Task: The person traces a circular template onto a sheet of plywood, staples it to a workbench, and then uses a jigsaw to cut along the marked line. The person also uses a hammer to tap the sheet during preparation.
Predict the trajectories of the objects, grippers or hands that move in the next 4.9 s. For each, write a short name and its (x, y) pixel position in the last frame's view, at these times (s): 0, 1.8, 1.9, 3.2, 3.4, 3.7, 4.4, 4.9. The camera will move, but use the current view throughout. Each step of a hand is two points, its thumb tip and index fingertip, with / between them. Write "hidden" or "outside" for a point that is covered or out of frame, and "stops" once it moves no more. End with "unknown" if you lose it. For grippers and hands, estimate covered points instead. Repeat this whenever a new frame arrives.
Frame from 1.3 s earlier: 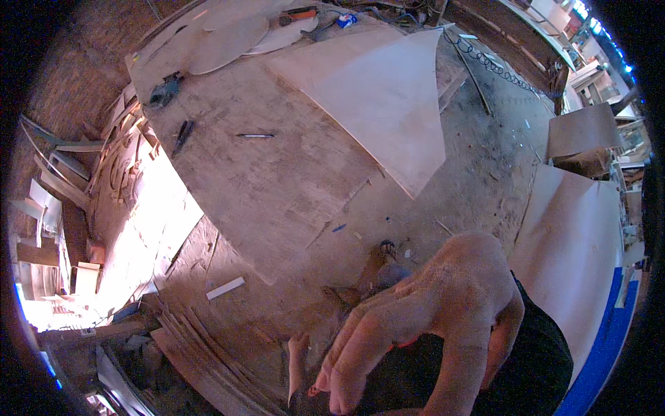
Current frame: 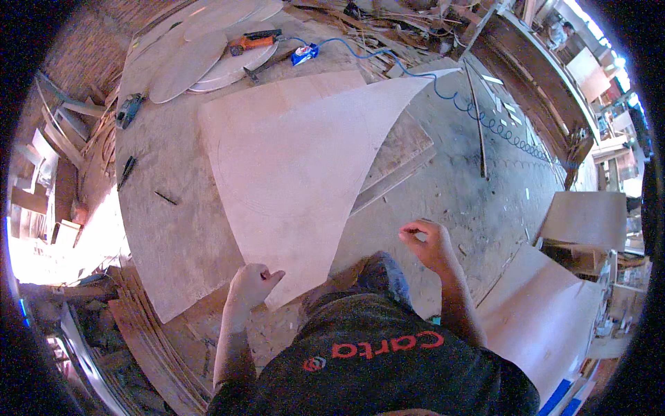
joined plywood sheet with pointed tip: (296, 156) (296, 156) (296, 156) (296, 156) (296, 156) (296, 156) (298, 156) (268, 86)
orange pneumatic staple gun: (253, 42) (256, 36) (261, 32) (471, 139) (461, 129) (439, 113) (441, 90) (449, 79)
left hand: (280, 275)/(265, 282) (366, 293)/(375, 295) (360, 301)/(370, 299) (345, 293)/(343, 294) (345, 271)/(319, 263) (381, 220)/(339, 199) (369, 168)/(356, 143) (295, 125)/(277, 119)
right hand: (402, 235)/(403, 231) (269, 42)/(256, 36) (277, 38)/(264, 32) (472, 143)/(470, 139) (459, 130)/(456, 130) (435, 99)/(429, 111) (441, 87)/(433, 91) (453, 85)/(446, 87)

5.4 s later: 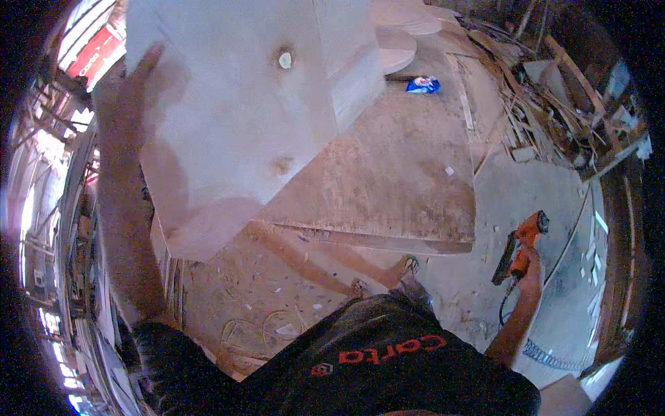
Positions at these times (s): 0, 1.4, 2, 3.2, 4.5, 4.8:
joined plywood sheet with pointed tip: (244, 94) (355, 201) (356, 212) (362, 221) (361, 215) (360, 214)
orange pneumatic staple gun: (523, 242) (544, 192) (438, 159) (435, 161) (410, 148) (409, 147)
left hand: (160, 54)/(150, 54) (272, 189)/(261, 193) (311, 291)/(301, 300) (311, 300)/(311, 317) (314, 295)/(316, 311) (315, 296)/(316, 313)
right hand: (525, 247)/(521, 241) (538, 211)/(545, 198) (436, 170)/(434, 159) (434, 173)/(434, 164) (407, 159)/(407, 149) (405, 158)/(405, 149)

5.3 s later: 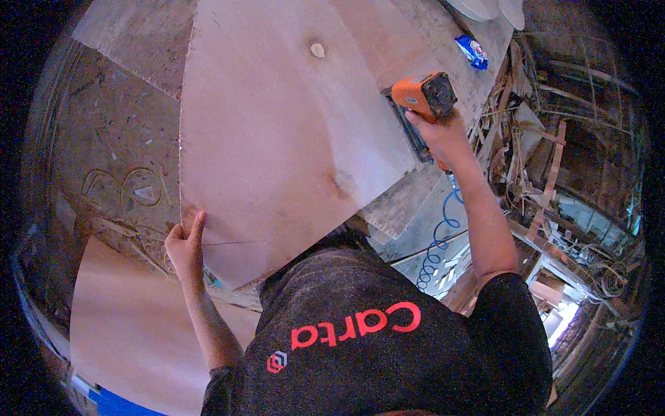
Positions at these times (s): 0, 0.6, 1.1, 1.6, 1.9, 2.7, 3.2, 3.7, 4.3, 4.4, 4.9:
joined plywood sheet with pointed tip: (298, 120) (297, 117) (298, 116) (301, 116) (301, 119) (298, 113) (297, 116) (297, 109) (302, 103) (307, 99) (316, 84)
orange pneumatic staple gun: (422, 106) (428, 102) (421, 67) (401, 53) (402, 56) (387, 15) (375, 8) (367, 8) (455, 110) (464, 129) (496, 83)
left hand: (201, 215)/(197, 231) (198, 215)/(195, 232) (200, 216)/(198, 229) (203, 217)/(195, 238) (203, 217)/(194, 240) (205, 217)/(198, 235) (206, 218)/(200, 235) (205, 216)/(199, 234) (197, 213)/(192, 220) (197, 210)/(194, 216) (187, 201)/(191, 213)
right hand: (409, 117)/(415, 105) (415, 109)/(419, 105) (409, 69)/(418, 77) (385, 56)/(395, 61) (386, 61)/(394, 63) (368, 21)/(380, 25) (358, 16)/(372, 21) (354, 18)/(367, 24) (454, 119)/(451, 114) (464, 138)/(462, 130) (493, 98)/(493, 90)

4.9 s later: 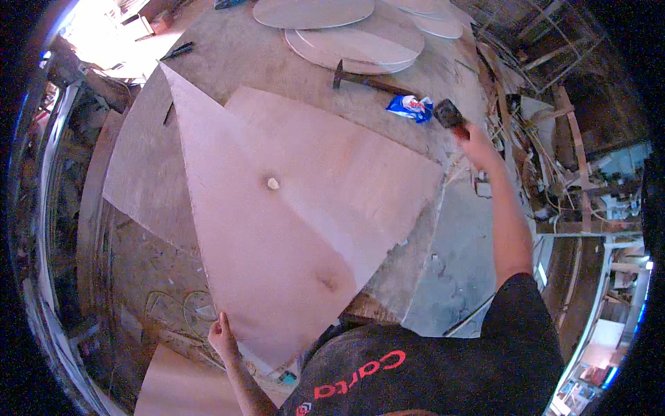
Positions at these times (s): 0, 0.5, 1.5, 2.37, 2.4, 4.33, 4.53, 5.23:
joined plywood sheet with pointed tip: (296, 208) (293, 203) (315, 250) stops
orange pneumatic staple gun: (452, 120) (391, 42) (402, 399) (446, 398) (449, 399) (503, 325) (503, 325) hidden
left hand: (223, 315)/(228, 324) (221, 312)/(224, 322) (244, 286)/(226, 276) (412, 305)/(410, 304) (417, 304)/(414, 303) (442, 400)/(431, 407) (445, 386)/(437, 390) (398, 367)/(401, 365)
right hand: (456, 137)/(454, 128) (398, 51)/(396, 31) (389, 394)/(392, 392) (420, 391)/(423, 389) (424, 390)/(426, 389) (472, 357)/(469, 357) (489, 339)/(490, 336) (499, 279)/(499, 276)

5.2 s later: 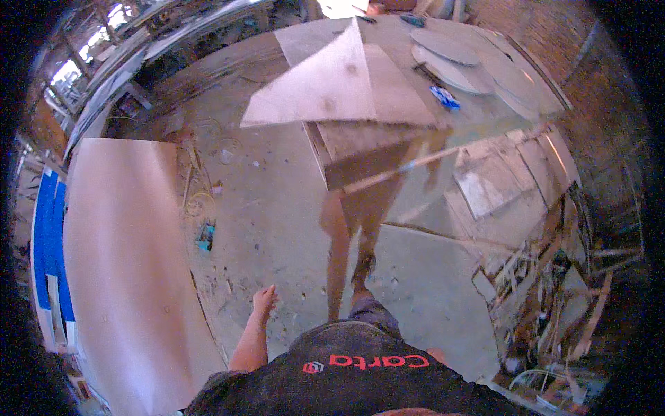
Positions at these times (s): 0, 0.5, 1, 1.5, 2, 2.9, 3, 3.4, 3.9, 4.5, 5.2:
joined plywood sheet with pointed tip: (338, 94) (338, 94) (330, 94) (334, 102) (316, 126) (337, 151) stops
hammer: (428, 75) (428, 75) (428, 75) (428, 75) (428, 75) (421, 70) (415, 74) (421, 66) (392, 110) (394, 104) (382, 89)
left hand: (272, 287)/(275, 294) (211, 188)/(203, 198) (246, 101)/(230, 116) (250, 102)/(242, 121) (228, 143)/(226, 163) (322, 117)/(305, 104) (345, 117)/(327, 104) (354, 114)/(336, 102) stops
right hand: (422, 357)/(423, 356) (421, 181)/(423, 175) (414, 166)/(420, 162) (412, 133)/(425, 123) (408, 134)/(416, 120) (429, 83)/(437, 82) (421, 84)/(428, 82) (430, 76)/(437, 72) (403, 131)/(399, 120) (402, 127)/(396, 115) (396, 115)/(389, 97)

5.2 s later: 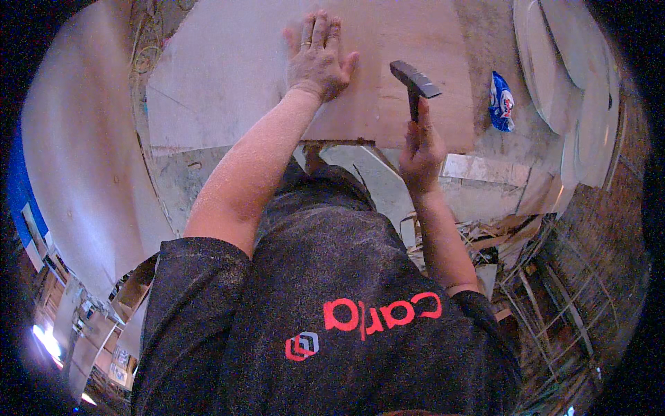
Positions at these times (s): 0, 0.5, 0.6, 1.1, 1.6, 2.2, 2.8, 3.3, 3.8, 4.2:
hammer: (416, 94) (397, 86) (398, 82) (406, 36) (390, 42) outside outside outside outside outside
right hand: (413, 125)/(425, 98) (396, 114)/(407, 87) (405, 115)/(410, 83) (408, 78)/(413, 46) (400, 79)/(396, 49) (412, 19)/outside (405, 26)/outside outside outside (482, 21)/(494, 10)

